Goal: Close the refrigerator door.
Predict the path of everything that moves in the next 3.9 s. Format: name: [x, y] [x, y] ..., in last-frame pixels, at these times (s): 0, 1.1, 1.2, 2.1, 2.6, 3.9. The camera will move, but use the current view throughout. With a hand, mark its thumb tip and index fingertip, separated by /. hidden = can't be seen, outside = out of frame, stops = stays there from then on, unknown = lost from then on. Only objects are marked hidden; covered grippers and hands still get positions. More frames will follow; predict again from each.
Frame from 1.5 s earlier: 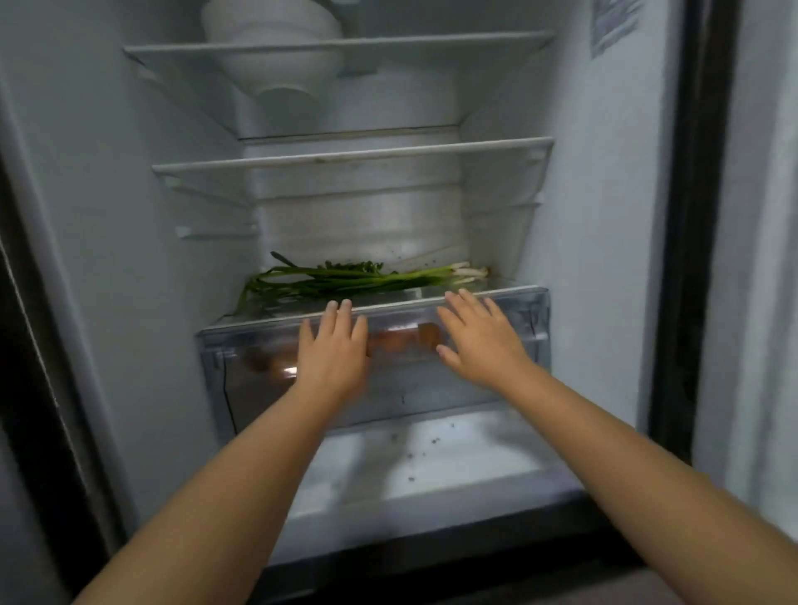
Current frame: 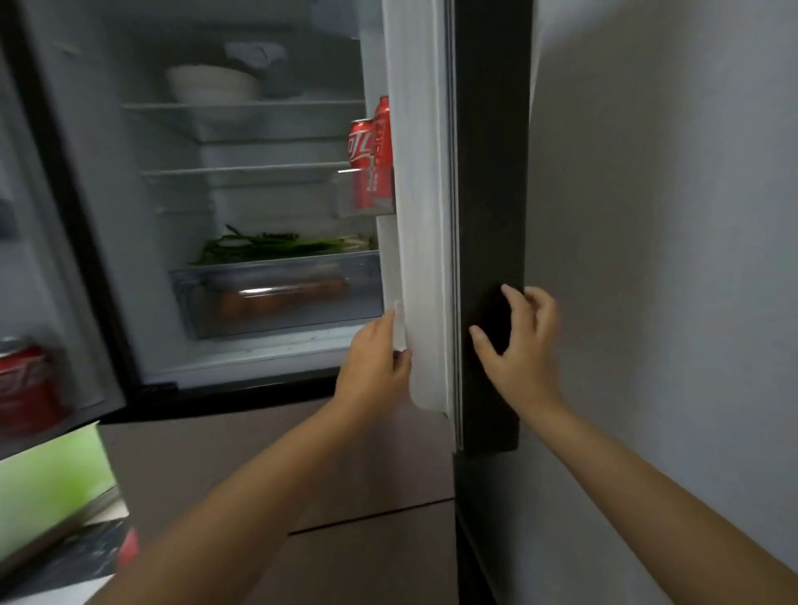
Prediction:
right refrigerator door: [464, 218] [368, 235] [374, 234] [364, 227] stops
left refrigerator door: [40, 250] outside outside [99, 221] [131, 215] [119, 235]
left hand: [409, 343]/[393, 300] [20, 412]/[8, 392] [69, 402]/[54, 384] [187, 325]/[138, 284] [209, 313]/[232, 273] [218, 281]/[193, 244]
right hand: [473, 323]/[498, 287] [276, 359]/[269, 316] [306, 367]/[289, 327] [291, 352]/[296, 305] [278, 342]/[287, 300] [259, 313]/[279, 294]

